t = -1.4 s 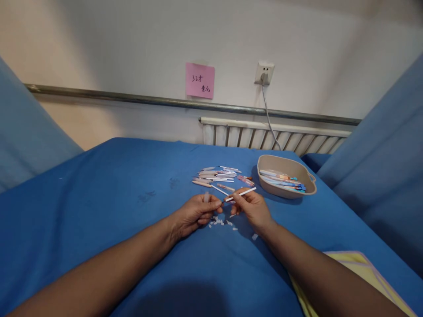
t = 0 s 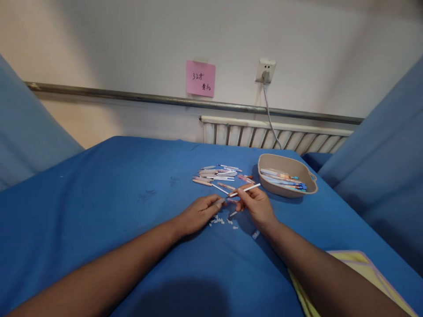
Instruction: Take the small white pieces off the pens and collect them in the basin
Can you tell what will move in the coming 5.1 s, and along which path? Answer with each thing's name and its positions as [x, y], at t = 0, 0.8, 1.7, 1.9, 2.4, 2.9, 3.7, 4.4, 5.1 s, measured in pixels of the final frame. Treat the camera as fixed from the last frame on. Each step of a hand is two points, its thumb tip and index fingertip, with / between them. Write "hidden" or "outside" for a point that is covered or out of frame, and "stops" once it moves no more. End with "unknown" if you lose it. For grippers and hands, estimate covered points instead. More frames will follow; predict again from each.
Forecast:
white pen refill: [245, 190] [236, 196] [219, 186] [217, 186] [218, 188] [214, 186] [215, 191] [220, 206] hidden
pink patterned pen barrel: hidden hidden [239, 202] [239, 202] [239, 202] [239, 202] [239, 187] [233, 201] [233, 209]
left hand: [225, 204]/[228, 209] [228, 205]/[229, 214] [217, 195]/[220, 198] [216, 195]/[219, 197] [215, 197]/[219, 199] [215, 196]/[216, 195] [211, 197]/[210, 199] [217, 209]/[220, 212] [218, 217]/[224, 215]
right hand: [239, 190]/[237, 194] [234, 194]/[232, 193] [270, 180]/[267, 178] [283, 188]/[281, 186] [291, 199]/[289, 195] [251, 202]/[250, 200] [245, 184]/[243, 188] [235, 200]/[234, 201] [232, 211]/[229, 210]

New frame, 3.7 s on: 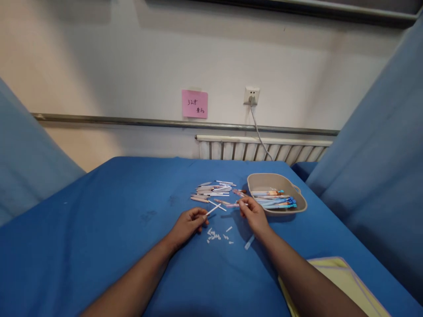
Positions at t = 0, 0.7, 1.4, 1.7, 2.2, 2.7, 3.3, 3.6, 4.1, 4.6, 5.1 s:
white pen refill: [213, 210] [218, 223] hidden hidden hidden hidden hidden hidden hidden hidden hidden
pink patterned pen barrel: [234, 205] [229, 219] [229, 226] [229, 226] [229, 226] [228, 229] [227, 229] [223, 231] [225, 230] [227, 230] [221, 233]
left hand: [210, 216]/[209, 217] [215, 227]/[218, 229] [217, 234]/[222, 232] [218, 234]/[223, 232] [218, 234]/[223, 231] [219, 236]/[223, 234] [219, 232]/[222, 235] [221, 234]/[223, 232] [221, 232]/[219, 236] stops
right hand: [239, 202]/[238, 205] [231, 217]/[231, 218] [229, 228]/[227, 227] [229, 229]/[226, 228] [230, 228]/[228, 229] [229, 231]/[226, 231] [227, 234]/[226, 224] [228, 231]/[227, 232] [226, 233]/[226, 233] [224, 236]/[224, 231] [225, 234]/[224, 236]

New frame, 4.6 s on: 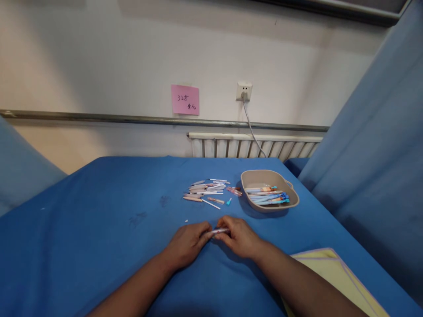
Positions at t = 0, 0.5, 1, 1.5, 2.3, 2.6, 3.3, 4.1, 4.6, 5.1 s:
beige pen front barrel: hidden [207, 234] hidden hidden [212, 225] [252, 183] hidden hidden hidden hidden
pink patterned pen barrel: [221, 231] [215, 234] [221, 232] [219, 233] [225, 224] [265, 187] [265, 189] hidden hidden hidden
white pen refill: [211, 204] [211, 204] [211, 204] [211, 204] [211, 204] [211, 204] [211, 204] [208, 204] [215, 215] [215, 213]
beige pen front barrel: [193, 199] [193, 199] [193, 199] [193, 199] [193, 199] [193, 199] [193, 199] [192, 201] [191, 210] [185, 204]
left hand: [214, 233]/[210, 239] [215, 235]/[211, 239] [214, 233]/[211, 241] [214, 234]/[212, 240] [207, 224]/[209, 217] [203, 218]/[206, 215] [202, 217]/[203, 215] [192, 209]/[198, 200] [192, 211]/[195, 208] [190, 204]/[191, 202]
right hand: [218, 237]/[218, 231] [218, 235]/[218, 236] [217, 237]/[216, 236] [217, 237]/[216, 236] [228, 226]/[225, 224] [269, 192]/[267, 191] [273, 190]/[271, 190] [216, 207]/[214, 205] [227, 221]/[223, 219] [224, 220]/[221, 219]

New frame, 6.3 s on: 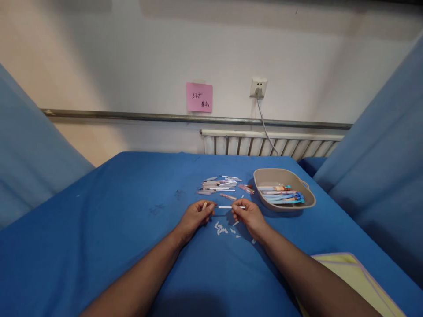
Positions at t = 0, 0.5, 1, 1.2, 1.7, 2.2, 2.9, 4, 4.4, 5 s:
white pen refill: [230, 207] [233, 206] [232, 208] [227, 212] [223, 214] [225, 212] [214, 202] [224, 215] hidden hidden
beige pen front barrel: [205, 205] [211, 209] hidden hidden hidden hidden [209, 207] [214, 217] [217, 222] [216, 223]
orange patterned pen barrel: [229, 196] [229, 196] [229, 196] [229, 196] [229, 196] [229, 196] [231, 195] [239, 213] [235, 217] [232, 219]
left hand: [214, 204]/[216, 208] [216, 209]/[221, 210] [219, 213]/[224, 211] [222, 217]/[228, 215] [223, 217]/[223, 203] [223, 216]/[226, 215] [215, 207]/[215, 205] [220, 218]/[223, 220] [223, 223]/[226, 220] [224, 224]/[228, 225]
right hand: [233, 206]/[233, 208] [236, 204]/[236, 207] [233, 207]/[235, 209] [230, 212]/[229, 210] [220, 229]/[222, 201] [228, 216]/[227, 196] [234, 198]/[231, 197] [238, 212]/[235, 214] [231, 218]/[229, 218] [232, 222]/[231, 222]

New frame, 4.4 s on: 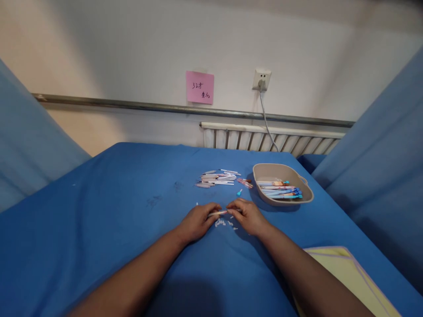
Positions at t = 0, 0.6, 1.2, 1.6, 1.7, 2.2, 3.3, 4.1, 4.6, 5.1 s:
left hand: [220, 215]/[224, 213] [222, 217]/[225, 218] [221, 217]/[224, 219] [221, 217]/[222, 219] [222, 218]/[222, 217] [221, 216]/[219, 216] [221, 216]/[220, 216] [220, 217]/[220, 216] [218, 207]/[217, 220] [224, 216]/[229, 216]
right hand: [229, 211]/[227, 211] [229, 215]/[228, 215] [230, 216]/[228, 217] [230, 216]/[228, 217] [230, 216]/[228, 217] [229, 213]/[228, 213] [228, 213]/[228, 215] [229, 211]/[231, 214] [233, 208]/[234, 207] [234, 204]/[239, 205]

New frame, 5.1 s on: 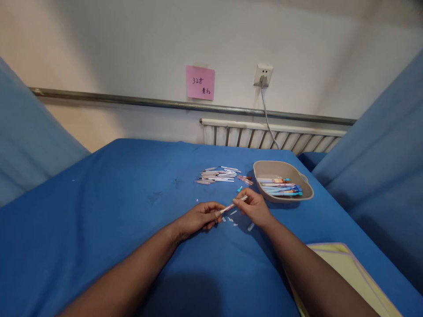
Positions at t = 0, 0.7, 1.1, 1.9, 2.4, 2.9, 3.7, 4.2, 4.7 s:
white pen refill: [229, 208] [216, 195] [216, 197] [228, 213] hidden hidden hidden hidden hidden
beige pen front barrel: [222, 211] [205, 212] [204, 214] [221, 216] [221, 218] [221, 219] [218, 220] stops
light blue pen barrel: [251, 227] [251, 227] [254, 228] [239, 208] [233, 212] [233, 214] stops
left hand: [223, 212]/[228, 212] [214, 202]/[216, 199] [215, 203]/[215, 200] [225, 218]/[227, 216] [226, 219]/[226, 218] [227, 220]/[226, 219] [227, 222]/[228, 215] stops
right hand: [233, 200]/[239, 202] [236, 203]/[238, 201] [257, 231]/[251, 224] [235, 209]/[233, 211] [233, 217]/[230, 214] [230, 218]/[228, 217] [228, 218]/[230, 219] [227, 220]/[228, 216] [227, 221]/[229, 220]

